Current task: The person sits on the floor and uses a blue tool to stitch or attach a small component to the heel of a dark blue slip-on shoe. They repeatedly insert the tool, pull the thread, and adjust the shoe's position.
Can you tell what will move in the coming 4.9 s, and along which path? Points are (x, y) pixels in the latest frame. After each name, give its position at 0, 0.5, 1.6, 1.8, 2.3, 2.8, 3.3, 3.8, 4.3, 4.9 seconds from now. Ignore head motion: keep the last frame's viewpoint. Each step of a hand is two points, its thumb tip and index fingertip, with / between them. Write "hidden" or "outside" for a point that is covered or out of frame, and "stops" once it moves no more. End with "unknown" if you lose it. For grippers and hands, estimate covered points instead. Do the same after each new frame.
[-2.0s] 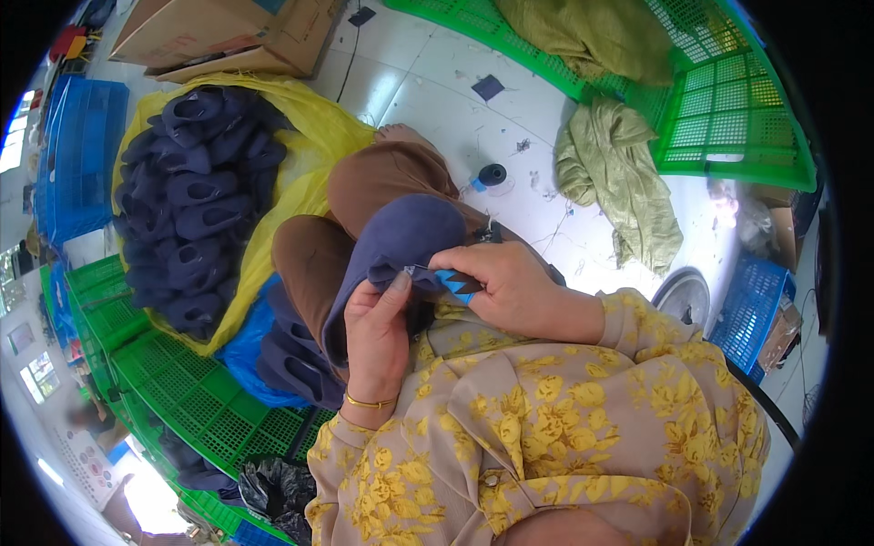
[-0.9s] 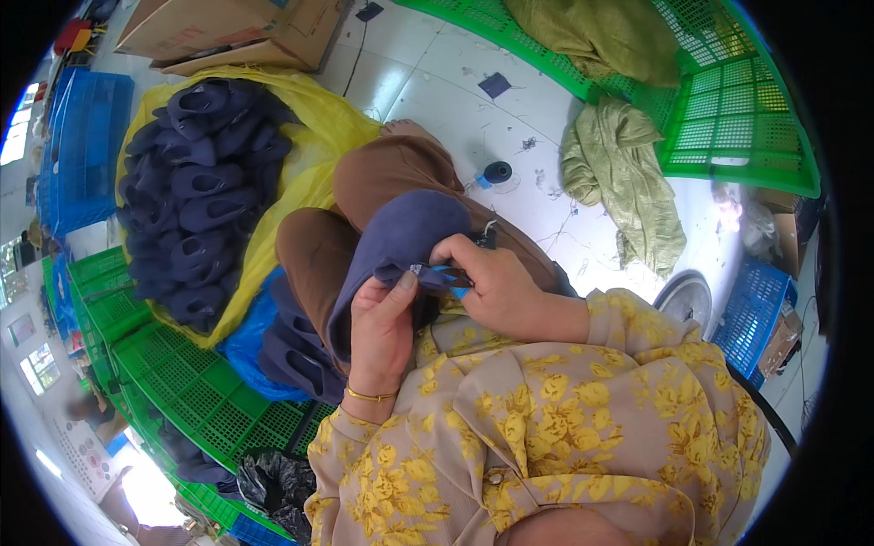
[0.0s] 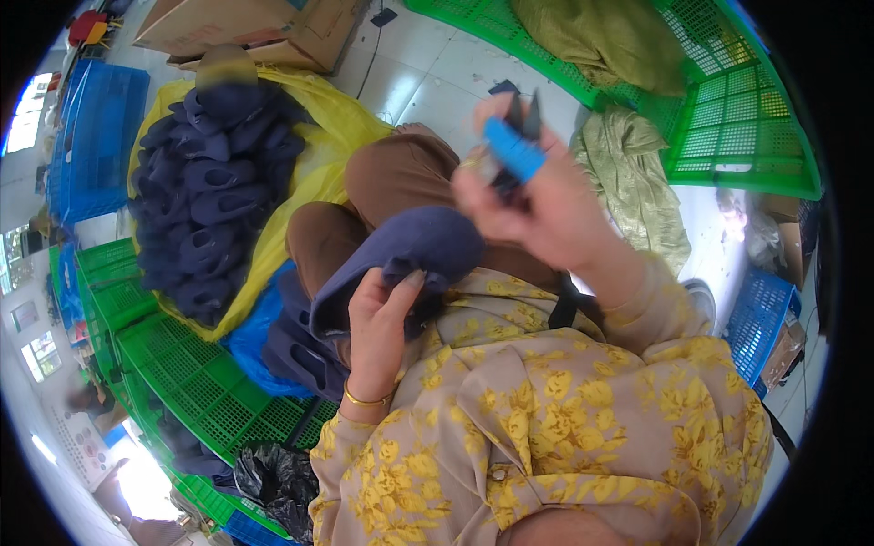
dark blue slip-on shoe with bow: (393, 257) (401, 260) (398, 260) (398, 260) (397, 258) (391, 261) (387, 261) (385, 262) (375, 267) (360, 274)
dark metal thread snips: (516, 143) hidden (485, 248) (481, 251) (482, 253) (475, 247) (474, 259) (473, 248) (456, 251) hidden
left hand: (418, 275)/(419, 273) (427, 284)/(431, 271) (421, 287)/(427, 273) (422, 285)/(426, 271) (429, 284)/(422, 281) (433, 284)/(419, 289) (423, 275)/(424, 274) (427, 270)/(437, 267) (423, 270)/(428, 273) (421, 267)/(428, 264)

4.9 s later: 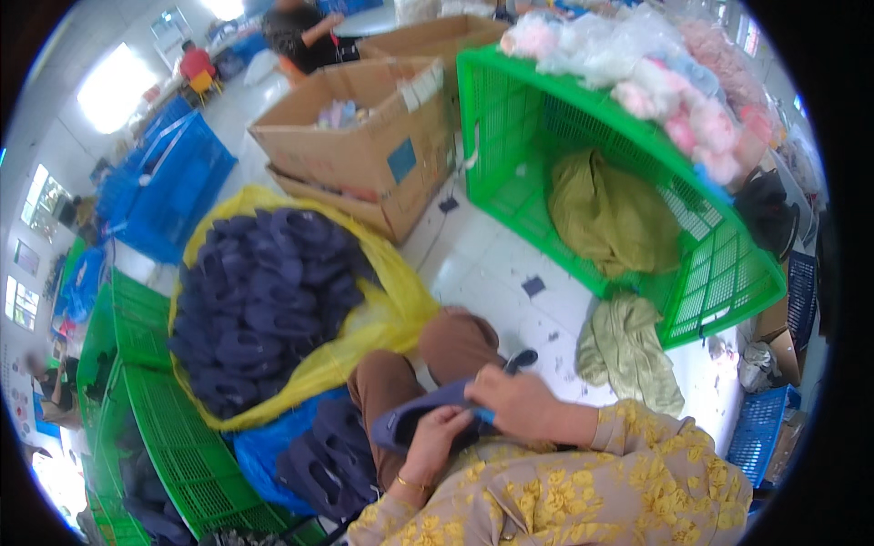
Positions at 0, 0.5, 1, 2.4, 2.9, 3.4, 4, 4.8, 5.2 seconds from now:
dark metal thread snips: hidden hidden hidden hidden (483, 393) (463, 450) (458, 451) (460, 457) (460, 460)
left hand: (470, 415)/(475, 414) (467, 420)/(472, 409) (472, 425)/(475, 419) (420, 463)/(419, 455) (422, 465)/(412, 450) (419, 473)/(416, 466) (420, 474)/(418, 468) (426, 473)/(416, 458) (429, 475)/(420, 454)
right hand: (490, 410)/(477, 394) (482, 417)/(468, 409) (483, 426)/(474, 424) (726, 160)/(721, 157) (465, 411)/(457, 403) (463, 457)/(444, 457) (462, 456)/(447, 457) (468, 457)/(441, 458) (465, 461)/(438, 459)

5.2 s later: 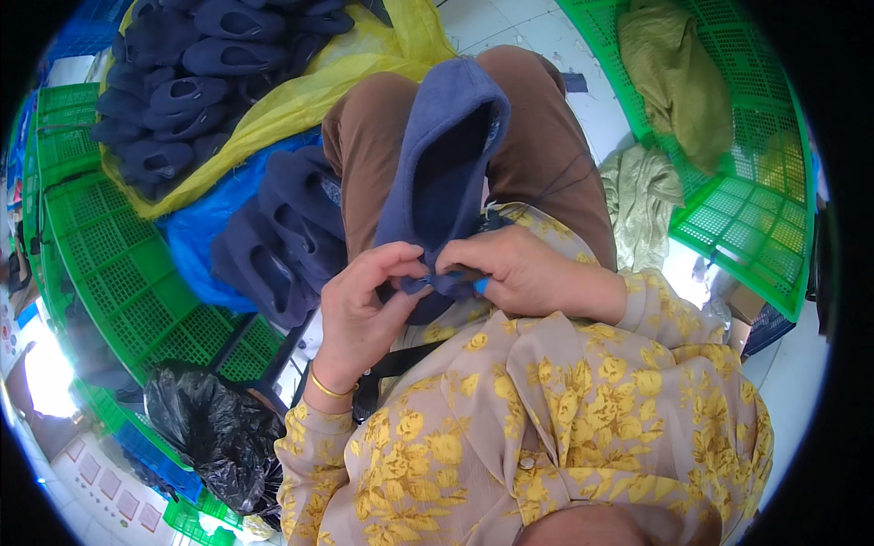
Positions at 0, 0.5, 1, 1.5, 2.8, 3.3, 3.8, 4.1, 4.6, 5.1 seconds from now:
dark blue slip-on shoe with bow: (442, 177) (437, 180) (439, 180) (434, 178) (434, 180) (433, 178) (424, 175) (425, 175) (426, 165) (428, 174)
dark metal thread snips: (472, 277) (471, 280) (466, 277) (478, 238) (479, 261) (458, 245) (453, 256) (434, 261) (431, 233) (485, 265)
sewing needle with thread: hidden hidden hidden hidden (439, 261) (431, 252) (419, 256) (401, 256) (416, 262) (434, 270)
left hand: (418, 291)/(412, 255) (419, 292)/(404, 280) (426, 289)/(404, 258) (417, 284)/(412, 261) (403, 297)/(410, 290) (405, 291)/(412, 285) stops
right hand: (477, 278)/(441, 269) (482, 284)/(451, 277) (477, 284)/(436, 259) (460, 285)/(445, 279) (462, 273)/(457, 265) (464, 259)/(449, 252) (459, 255)/(434, 249) (440, 258)/(412, 241) (435, 257)/(413, 251) (471, 272)/(452, 261)

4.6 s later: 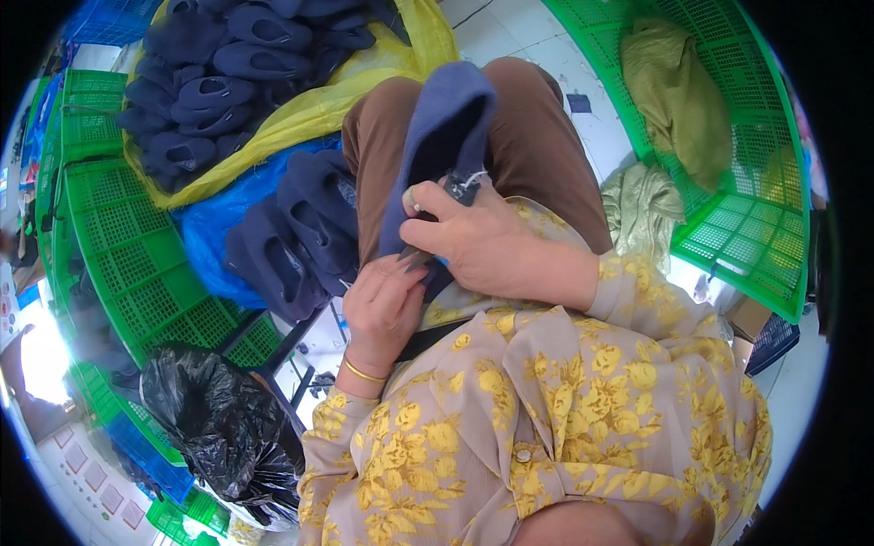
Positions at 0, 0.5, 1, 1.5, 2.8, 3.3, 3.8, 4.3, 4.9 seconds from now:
dark metal thread snips: (440, 218) (487, 247) (478, 258) (455, 267) (459, 280) (457, 281) (452, 273) (460, 261) (465, 272)
sewing needle with thread: (425, 246) (441, 251) (446, 257) hidden hidden hidden hidden hidden hidden
left hand: (410, 279)/(417, 271) (419, 275)/(419, 265) (417, 277)/(418, 269) (420, 282)/(424, 270) (428, 281)/(421, 276) (424, 284)/(425, 275) (429, 275)/(429, 268) (429, 275)/(427, 267) (422, 269)/(421, 262)
right hand: (442, 242)/(422, 233) (475, 255)/(458, 243) (477, 269)/(462, 258) (460, 272)/(455, 259) (474, 291)/(463, 271) (467, 293)/(461, 265) (460, 283)/(461, 259) (462, 272)/(454, 251) (474, 282)/(458, 258)

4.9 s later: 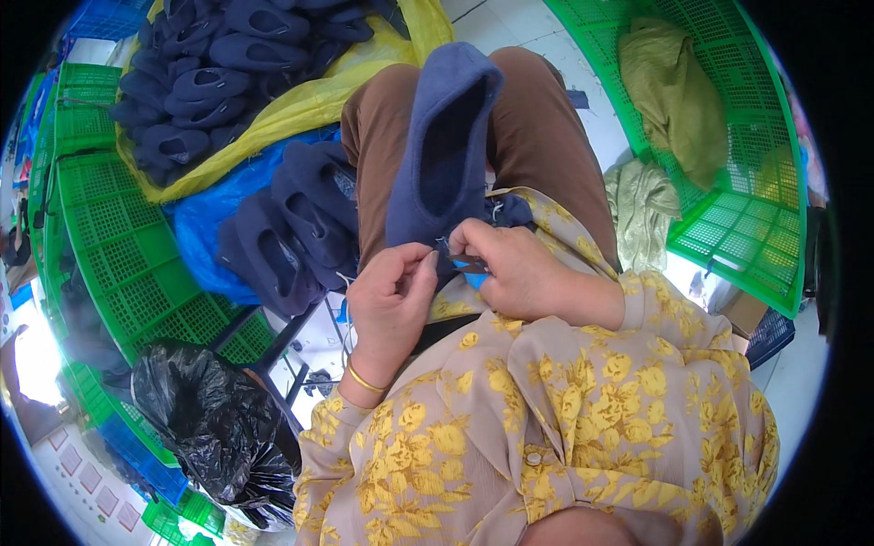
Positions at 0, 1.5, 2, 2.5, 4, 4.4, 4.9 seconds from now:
dark blue slip-on shoe with bow: (441, 154) (441, 156) (441, 156) (433, 152) (436, 145) (429, 142) (385, 127)
dark metal thread snips: (470, 262) (480, 260) (484, 264) (470, 261) (455, 225) (473, 161) (550, 156)
sewing needle with thread: hidden (451, 250) hidden hidden hidden (414, 153) (476, 141)
left hand: (427, 259)/(425, 251) (425, 264)/(418, 247) (424, 265)/(421, 249) (429, 268)/(420, 249) (430, 267)/(426, 255) (428, 260)/(423, 251) (415, 206)/(409, 186)
right hand: (479, 273)/(463, 248) (482, 270)/(465, 248) (488, 271)/(463, 248) (473, 263)/(451, 240) (453, 248)/(437, 239) (431, 175)/(420, 170) (499, 162)/(491, 156)

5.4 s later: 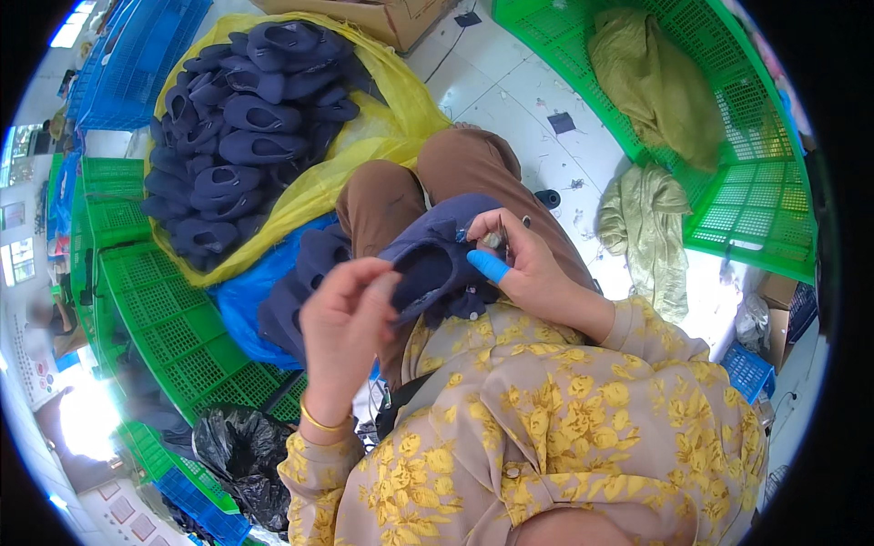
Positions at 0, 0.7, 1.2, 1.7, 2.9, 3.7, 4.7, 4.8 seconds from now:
dark metal thread snips: (505, 242) (534, 271) (535, 256) (535, 244) (508, 235) (514, 244) (523, 244) (522, 245)
left hand: (389, 285)/(392, 270) (435, 225)/(436, 217) (422, 214)/(427, 201) (436, 215)/(437, 219) (423, 224)/(415, 219) (446, 268)/(450, 242) (424, 281)/(420, 254) (418, 275)/(412, 232)
right hand: (477, 258)/(476, 238) (507, 282)/(505, 273) (696, 273)/(696, 278) (524, 246)/(524, 229) (481, 248)/(494, 245) (483, 271)/(500, 268) (487, 264)/(505, 264) (486, 259)/(506, 265)

